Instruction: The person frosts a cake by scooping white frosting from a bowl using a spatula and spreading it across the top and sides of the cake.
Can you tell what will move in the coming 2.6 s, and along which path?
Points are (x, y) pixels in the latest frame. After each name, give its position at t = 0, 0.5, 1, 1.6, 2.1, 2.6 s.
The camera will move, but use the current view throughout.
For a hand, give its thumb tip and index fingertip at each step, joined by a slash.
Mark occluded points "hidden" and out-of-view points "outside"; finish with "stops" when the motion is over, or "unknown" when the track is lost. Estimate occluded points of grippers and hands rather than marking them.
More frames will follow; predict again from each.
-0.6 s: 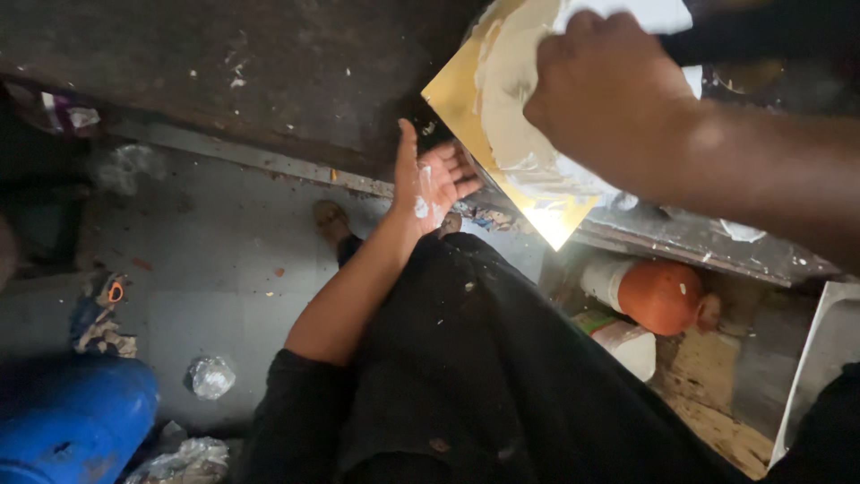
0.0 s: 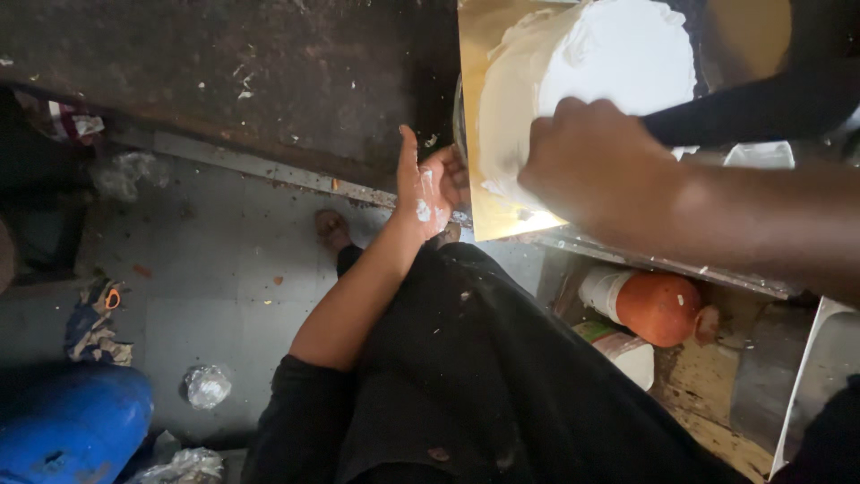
white frosted cake on gold board and turntable: (591, 91) (573, 97) (565, 90) (575, 89) (564, 85) (559, 98)
black-handled spatula: (685, 124) (684, 59) (674, 45) (695, 61) (688, 48) (665, 13)
right hand: (588, 169)/(572, 155) (609, 145)/(577, 123) (585, 147)/(570, 131) (597, 148)/(571, 135) (605, 153)/(563, 132) (588, 131)/(568, 115)

